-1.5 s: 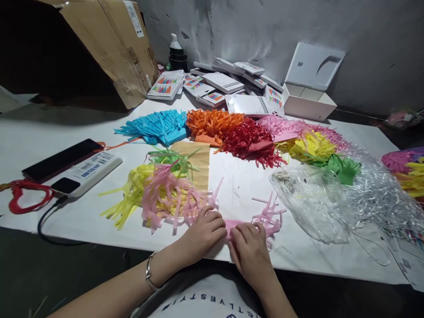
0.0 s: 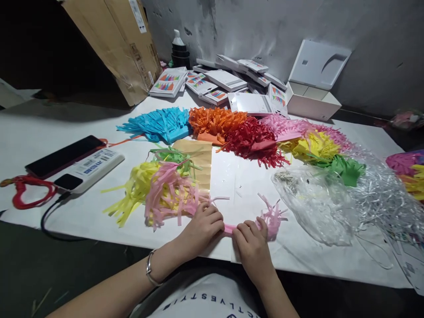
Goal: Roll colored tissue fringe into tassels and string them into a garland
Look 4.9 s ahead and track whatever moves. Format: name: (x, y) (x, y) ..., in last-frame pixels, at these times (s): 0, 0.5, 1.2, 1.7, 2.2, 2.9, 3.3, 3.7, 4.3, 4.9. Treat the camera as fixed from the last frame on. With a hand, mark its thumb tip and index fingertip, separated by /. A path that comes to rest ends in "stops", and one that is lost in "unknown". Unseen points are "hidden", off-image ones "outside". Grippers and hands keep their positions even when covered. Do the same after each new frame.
pink tissue fringe tassel: (229, 230) (234, 229) (231, 233) (236, 233) (237, 240) (276, 260) (297, 241) (299, 228) (315, 233) (299, 265)
left hand: (225, 225)/(222, 231) (222, 221)/(222, 225) (226, 229)/(223, 233) (228, 228)/(226, 232) (237, 238)/(237, 243) (275, 235)/(272, 238) (306, 203)/(299, 207) (319, 199)/(320, 205) (340, 208)/(323, 209) (291, 222)/(285, 229)
right hand: (238, 233)/(233, 236) (246, 229)/(242, 230) (241, 234)/(237, 240) (247, 233)/(242, 236) (246, 240)/(237, 237) (281, 243)/(283, 231) (310, 227)/(296, 232) (310, 217)/(297, 221) (326, 224)/(313, 223) (293, 230)/(285, 243)

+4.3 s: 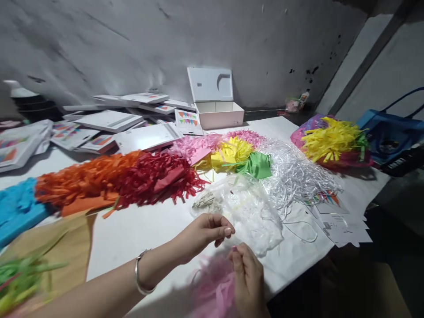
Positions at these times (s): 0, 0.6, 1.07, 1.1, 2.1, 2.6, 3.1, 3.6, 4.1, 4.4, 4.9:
pink tissue fringe tassel: (215, 287) outside outside outside outside stops
stack of red tissue fringe sheets: (158, 178) (158, 178) (158, 178) (158, 178) (154, 177) (115, 164) (129, 218) (147, 293) (150, 302) stops
left hand: (235, 231)/(231, 236) outside outside outside (104, 217)/(112, 197) (44, 128)/(71, 127) unknown
right hand: (237, 253)/(226, 261) outside outside outside (160, 180)/(156, 183) (199, 192)/(198, 196) (184, 210)/(182, 210) outside outside outside outside/(89, 312)

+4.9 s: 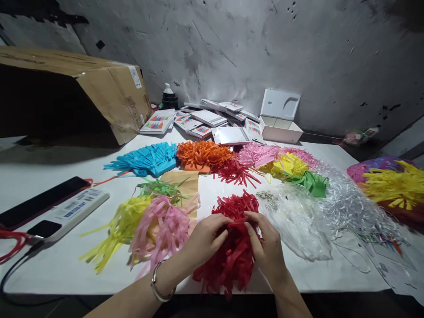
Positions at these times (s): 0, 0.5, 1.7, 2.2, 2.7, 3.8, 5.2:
stack of red tissue fringe sheets: (232, 240) (233, 240) (226, 212) (211, 149) (238, 153) stops
red tissue fringe tassel: hidden hidden (266, 212) (274, 213) (263, 211) (239, 249) (229, 248)
left hand: (226, 231)/(235, 227) (230, 222)/(242, 216) (205, 184)/(207, 186) (198, 118)/(198, 119) (255, 182)/(257, 167) (248, 221)/(243, 229) (222, 271)/(227, 265)
right hand: (248, 227)/(243, 216) (250, 222)/(239, 220) (282, 207)/(278, 204) (295, 210)/(293, 208) (280, 213)/(278, 206) (263, 243)/(257, 226) (262, 250)/(262, 241)

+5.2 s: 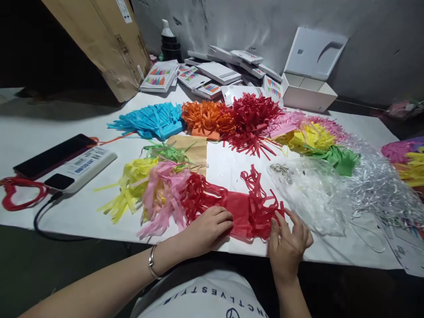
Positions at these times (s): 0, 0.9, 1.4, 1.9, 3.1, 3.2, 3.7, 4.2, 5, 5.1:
left hand: (229, 233)/(235, 229) (228, 227)/(233, 229) (229, 197)/(227, 203) (234, 195)/(235, 191) (231, 203)/(227, 201) (234, 209)/(233, 201) (231, 212)/(228, 215) (229, 208)/(230, 210) (231, 210)/(228, 215) (230, 210)/(228, 214)
right hand: (272, 221)/(272, 212) (245, 230)/(237, 222) (252, 197)/(250, 204) (249, 212)/(243, 211) (240, 213)/(238, 211) (242, 211)/(239, 214) (251, 217)/(244, 214) (251, 211)/(245, 211) (250, 216)/(242, 218) (251, 216)/(245, 216)

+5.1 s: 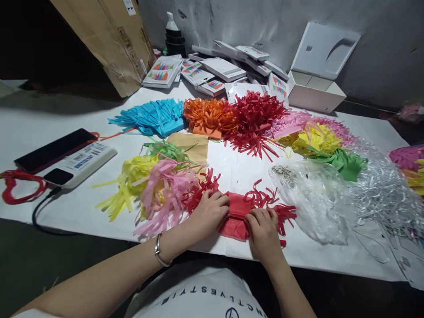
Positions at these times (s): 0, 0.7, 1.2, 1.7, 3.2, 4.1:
red tissue fringe tassel: (237, 216) (238, 214) (256, 217) (297, 265) (308, 259) (304, 229)
red tissue fringe sheet: hidden hidden hidden (223, 193) (223, 169) (223, 169)
left hand: (230, 213)/(228, 216) (236, 216)/(234, 218) (234, 223)/(234, 215) (231, 230)/(232, 233) (326, 210)/(321, 210) (319, 189)/(315, 189)
right hand: (251, 220)/(245, 219) (242, 214)/(238, 216) (287, 218)/(283, 215) (367, 313)/(358, 301) (329, 229)/(311, 232) (315, 206)/(308, 209)

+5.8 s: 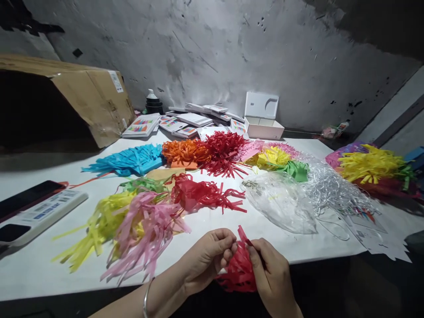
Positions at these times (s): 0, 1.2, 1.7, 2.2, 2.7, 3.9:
red tissue fringe tassel: (240, 265) (235, 279) (231, 296) (224, 300) (216, 297) (138, 200)
red tissue fringe sheet: (201, 193) (201, 193) (201, 193) (201, 193) (201, 193) (196, 203)
left hand: (238, 238)/(232, 244) (233, 265)/(230, 265) (234, 270)/(235, 273) (231, 267)/(234, 265) (224, 262)/(224, 270) (189, 206)/(193, 205)
right hand: (253, 250)/(244, 253) (243, 275)/(243, 289) (240, 276)/(238, 294) (235, 274)/(229, 288) (228, 273)/(221, 280) (204, 209)/(201, 211)

